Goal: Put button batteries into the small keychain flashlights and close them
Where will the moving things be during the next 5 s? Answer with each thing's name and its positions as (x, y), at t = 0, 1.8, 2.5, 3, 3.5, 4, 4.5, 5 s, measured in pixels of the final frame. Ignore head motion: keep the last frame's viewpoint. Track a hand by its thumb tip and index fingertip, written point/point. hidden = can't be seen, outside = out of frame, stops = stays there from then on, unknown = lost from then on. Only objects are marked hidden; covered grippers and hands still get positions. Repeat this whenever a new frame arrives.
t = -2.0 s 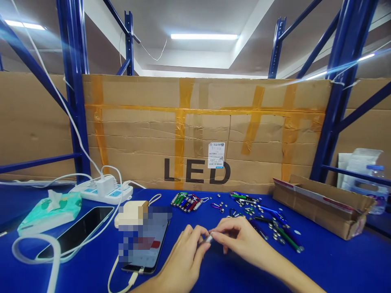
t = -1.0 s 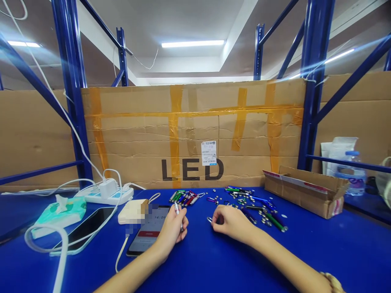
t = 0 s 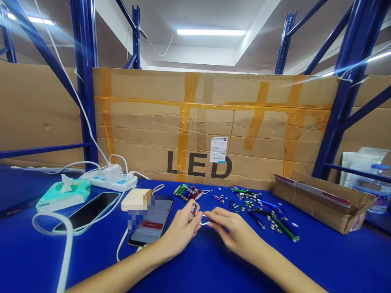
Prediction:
silver keychain flashlight body: (193, 212) (191, 211) (194, 216) (200, 224) (203, 220) (189, 211) (190, 212) (196, 218)
silver carabiner with end cap: (205, 222) (206, 222) (207, 224) (214, 207) (208, 212) (209, 214) (216, 213) hidden
left hand: (209, 209)/(198, 217) (205, 212)/(198, 210) (204, 214)/(199, 219) (208, 225)/(205, 230) (209, 226)/(208, 232) (198, 211)/(192, 214) (200, 213)/(195, 217) (206, 217)/(201, 220)
right hand: (209, 222)/(199, 220) (204, 226)/(202, 231) (207, 226)/(208, 237) (218, 209)/(209, 208) (212, 217)/(205, 215) (211, 215)/(210, 223) (213, 215)/(209, 207) (214, 226)/(208, 224)

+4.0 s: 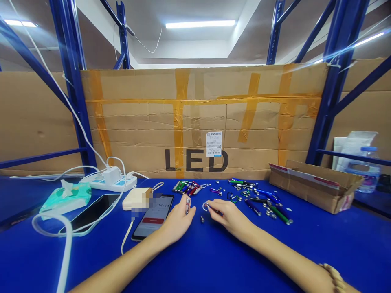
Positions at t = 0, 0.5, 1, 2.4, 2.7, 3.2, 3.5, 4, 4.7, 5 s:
silver keychain flashlight body: (188, 205) (189, 206) (194, 211) (200, 219) (201, 228) (200, 226) (195, 215) (189, 204) stops
silver carabiner with end cap: (206, 207) (214, 205) hidden hidden (213, 205) (213, 205) (213, 205) (214, 207) (204, 216) (204, 217)
silver button battery: (202, 220) (202, 220) (210, 216) (203, 214) (204, 226) hidden hidden hidden hidden hidden
left hand: (196, 204)/(191, 208) (198, 206)/(194, 210) (203, 209)/(199, 213) (203, 220)/(204, 224) (201, 230)/(200, 233) (200, 228)/(203, 236) (200, 214)/(195, 225) (200, 206)/(191, 210) (206, 203)/(195, 208) (203, 205)/(196, 211)
right hand: (209, 208)/(209, 215) (211, 207)/(207, 200) (213, 217)/(206, 216) (203, 213)/(202, 216) (205, 225)/(209, 237) (200, 222)/(208, 238) (201, 208)/(207, 220) (217, 209)/(215, 208) (203, 213)/(198, 216) (203, 222)/(202, 228)

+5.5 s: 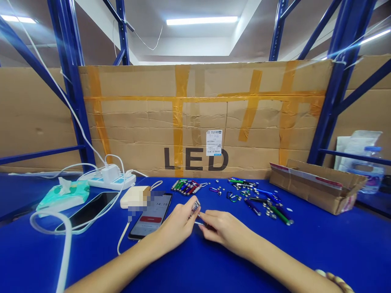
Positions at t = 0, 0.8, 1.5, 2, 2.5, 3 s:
silver keychain flashlight body: (195, 208) (195, 209) (198, 216) (197, 213) (197, 206) (200, 187)
silver carabiner with end cap: (200, 222) (203, 222) (206, 201) (202, 206) (206, 193) (209, 185)
left hand: (200, 210)/(197, 216) (199, 212)/(196, 217) (205, 224)/(194, 225) (202, 214)/(192, 222) (203, 206)/(200, 211) (208, 191)/(205, 185)
right hand: (201, 226)/(202, 232) (201, 224)/(214, 234) (210, 203)/(205, 207) (204, 211)/(200, 213) (222, 202)/(218, 198) (253, 186)/(250, 182)

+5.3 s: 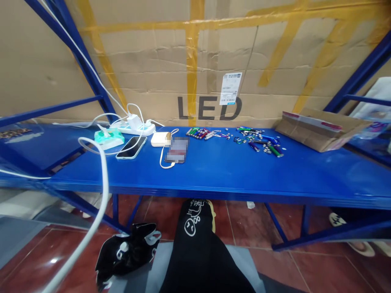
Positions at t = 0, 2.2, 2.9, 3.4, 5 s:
dark blue keychain flashlight body: hidden hidden (246, 126) (224, 129) hidden

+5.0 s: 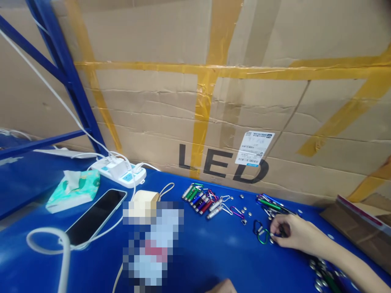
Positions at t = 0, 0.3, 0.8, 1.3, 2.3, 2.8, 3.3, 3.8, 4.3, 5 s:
dark blue keychain flashlight body: hidden hidden hidden (195, 276) (200, 290) outside (194, 281) (194, 280) (195, 284) (196, 289)
silver button battery: (272, 240) (272, 241) (228, 260) (208, 265) outside hidden hidden hidden hidden hidden
right hand: (276, 235)/(273, 236) (278, 237)/(276, 241) (232, 259)/(225, 258) (212, 266)/(208, 269) outside outside (266, 245)/(262, 240) (272, 244)/(269, 246) (262, 247)/(265, 246) (256, 241)/(257, 242)

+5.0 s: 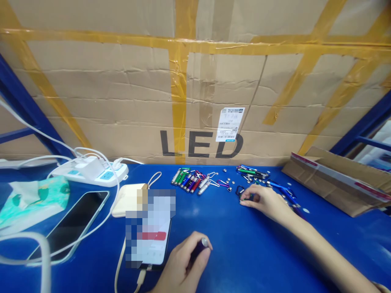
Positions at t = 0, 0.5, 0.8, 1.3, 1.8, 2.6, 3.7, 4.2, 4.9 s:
dark blue keychain flashlight body: (199, 250) (200, 251) (200, 251) (200, 250) (201, 253) (202, 253) (207, 253) stops
silver button battery: hidden hidden hidden hidden (241, 198) (239, 199) (212, 248) hidden hidden
left hand: (208, 244)/(211, 253) (208, 247)/(213, 256) (208, 247)/(213, 257) (209, 245)/(212, 256) (210, 251)/(214, 257) (209, 254)/(214, 259) (210, 256)/(212, 266) (213, 259)/(218, 266) (216, 257)/(219, 246)
right hand: (241, 200)/(242, 201) (236, 199)/(233, 200) (236, 199)/(234, 197) (238, 200)/(242, 201) (239, 199)/(241, 202) (238, 197)/(240, 200) (224, 253)/(214, 251) (222, 259)/(211, 256) (208, 256)/(218, 263)

